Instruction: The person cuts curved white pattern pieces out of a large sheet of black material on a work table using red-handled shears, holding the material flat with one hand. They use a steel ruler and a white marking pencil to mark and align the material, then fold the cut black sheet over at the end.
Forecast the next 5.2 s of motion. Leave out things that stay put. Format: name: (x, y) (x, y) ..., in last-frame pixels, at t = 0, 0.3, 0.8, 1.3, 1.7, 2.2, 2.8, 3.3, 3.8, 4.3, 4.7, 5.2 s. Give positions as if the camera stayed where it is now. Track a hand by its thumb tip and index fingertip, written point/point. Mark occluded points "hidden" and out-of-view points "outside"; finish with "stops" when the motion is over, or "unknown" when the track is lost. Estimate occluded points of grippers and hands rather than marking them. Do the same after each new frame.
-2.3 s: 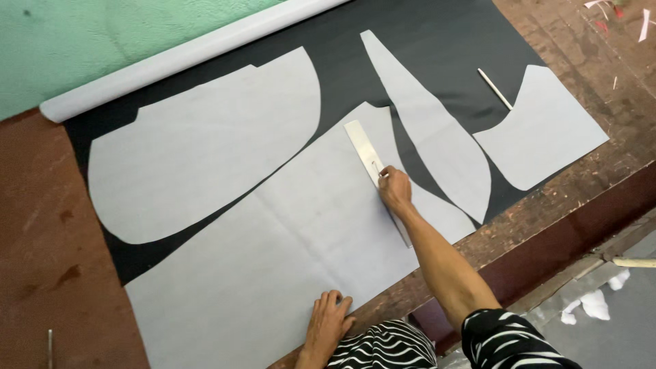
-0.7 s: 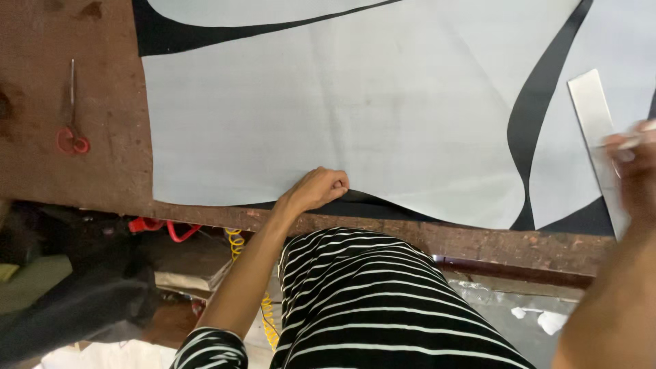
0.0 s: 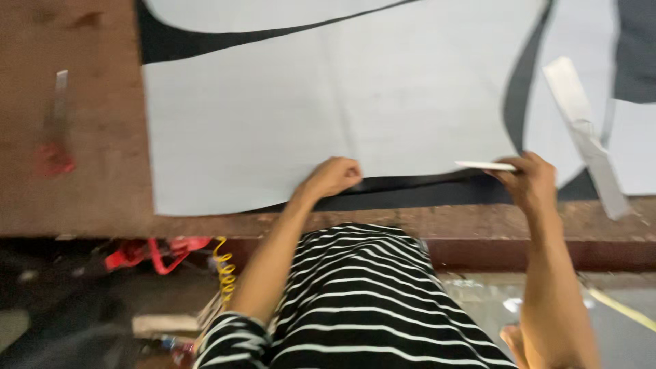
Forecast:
white marking pencil: (488, 166) (536, 127) (411, 164) (392, 167) (391, 152) (377, 174) (353, 166) (350, 164) (351, 165) (361, 161) (359, 160) (355, 159)
large white pattern piece with black back: (333, 108) (325, 120) (344, 112) (348, 107) (345, 101) (345, 122) (356, 110) (336, 124) (334, 128) (334, 117) (344, 130) (349, 137)
left hand: (360, 178)/(359, 176) (358, 181)/(356, 179) (358, 177)/(358, 174) (267, 179)/(264, 167) (166, 148)/(155, 135) (156, 179)/(158, 173) (240, 172)/(238, 168) (161, 167)/(136, 154) (299, 43)/(299, 18) (309, 33)/(307, 18) (308, 55)/(318, 38) (314, 88)/(331, 67)
right hand: (492, 173)/(497, 162) (510, 142)/(529, 130) (423, 174)/(436, 150) (414, 166)/(418, 159) (415, 154)/(428, 145) (401, 185)/(409, 174) (381, 178)/(392, 173) (378, 174)/(388, 174) (376, 176)/(384, 177) (372, 174)/(383, 179) stops

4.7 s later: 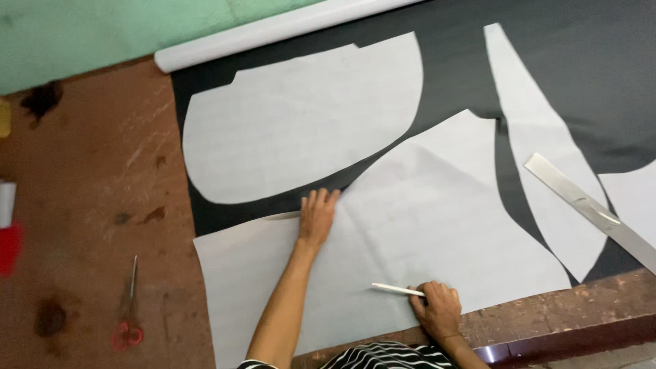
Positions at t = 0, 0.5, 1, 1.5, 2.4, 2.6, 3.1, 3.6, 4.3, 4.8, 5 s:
white marking pencil: (399, 290) (399, 290) (426, 230) (385, 153) (401, 173) (407, 183) (408, 183) (375, 176) (379, 162) (371, 168) (373, 167)
large white pattern piece with black back: (374, 256) (381, 262) (373, 253) (376, 252) (371, 257) (373, 256) (370, 256) (370, 255) (365, 255) (363, 251) (359, 252)
left hand: (331, 204)/(336, 191) (341, 227)/(351, 209) (331, 199)/(335, 181) (332, 194)/(335, 177) (334, 204)/(340, 184) (343, 212)/(343, 187) (357, 204)/(346, 183) stops
right hand: (409, 291)/(420, 294) (409, 291)/(420, 295) (429, 239)/(430, 240) (405, 153)/(392, 144) (426, 169)/(410, 157) (432, 179)/(413, 165) (429, 184)/(414, 167) (398, 180)/(390, 188) (391, 154)/(388, 159) (354, 171)/(355, 166) (357, 169)/(358, 173)

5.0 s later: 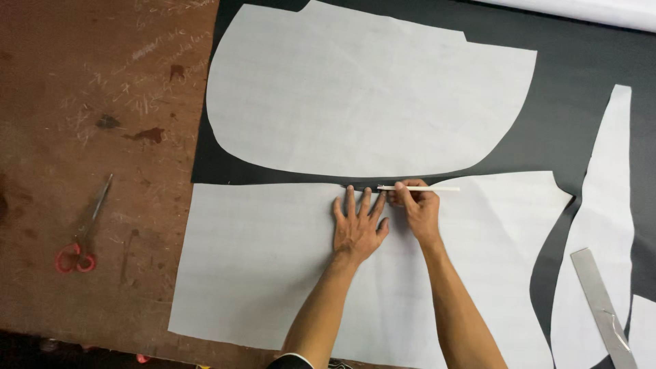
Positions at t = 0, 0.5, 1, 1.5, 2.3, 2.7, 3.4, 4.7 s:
white marking pencil: (418, 189) (416, 193) (417, 197) (417, 194) (416, 198) (418, 197) (416, 195) (244, 291)
large white pattern piece with black back: (364, 272) (364, 271) (363, 274) (364, 272) (363, 272) (363, 272) (365, 272) (392, 278)
left hand: (387, 221)/(383, 193) (386, 221)/(383, 193) (386, 221)/(383, 193) (387, 222)/(383, 194) (387, 223)/(382, 195) (387, 223)/(383, 195) (387, 223)/(383, 195) (208, 306)/(204, 288)
right hand: (400, 183)/(398, 186) (396, 187)/(396, 188) (395, 187)/(394, 189) (398, 187)/(395, 188) (394, 189)/(393, 191) (399, 188)/(398, 190) (397, 188)/(395, 189) (253, 314)/(240, 299)

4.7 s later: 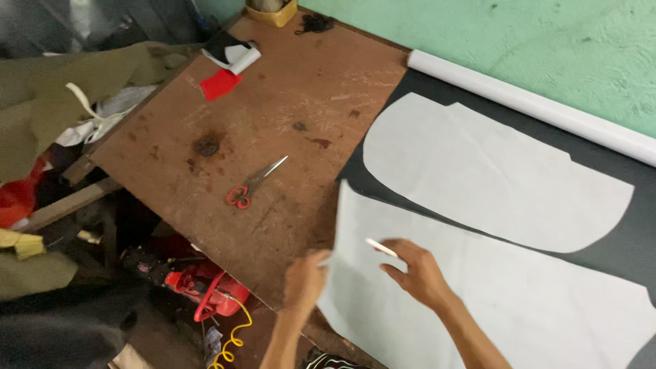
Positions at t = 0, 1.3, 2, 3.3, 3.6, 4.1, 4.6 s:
white marking pencil: (384, 249) hidden (649, 346) outside outside outside outside
large white pattern piece with black back: (487, 302) outside (429, 284) (435, 294) (434, 294) (423, 293) (422, 290)
left hand: (325, 268)/(326, 255) (372, 234)/(373, 222) (423, 212)/(433, 194) (324, 268)/(316, 251) (382, 320)/(384, 301) outside/(440, 348) outside/(456, 354)

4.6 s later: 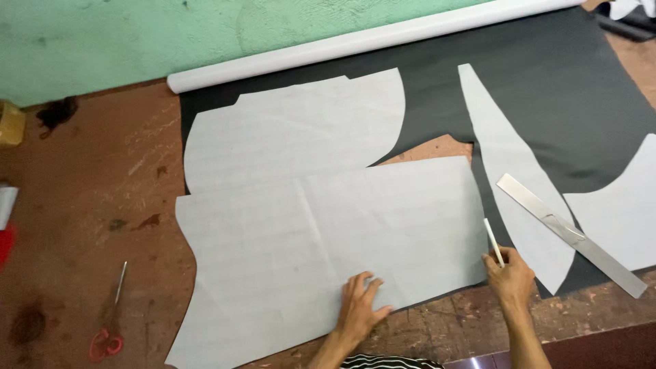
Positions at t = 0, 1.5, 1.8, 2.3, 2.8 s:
white marking pencil: (494, 243) (470, 254) (470, 254) (448, 249) (447, 274)
large white pattern piece with black back: (328, 256) (198, 282) (195, 283) (186, 281) (193, 285)
left hand: (394, 310)/(381, 280) (233, 310)/(191, 305) (235, 319)/(201, 314) (277, 308)/(266, 297) (228, 325)/(217, 318)
right hand: (483, 257)/(491, 255) (453, 273)/(474, 270) (453, 272)/(473, 270) (444, 260)/(444, 271) (457, 262)/(449, 267)

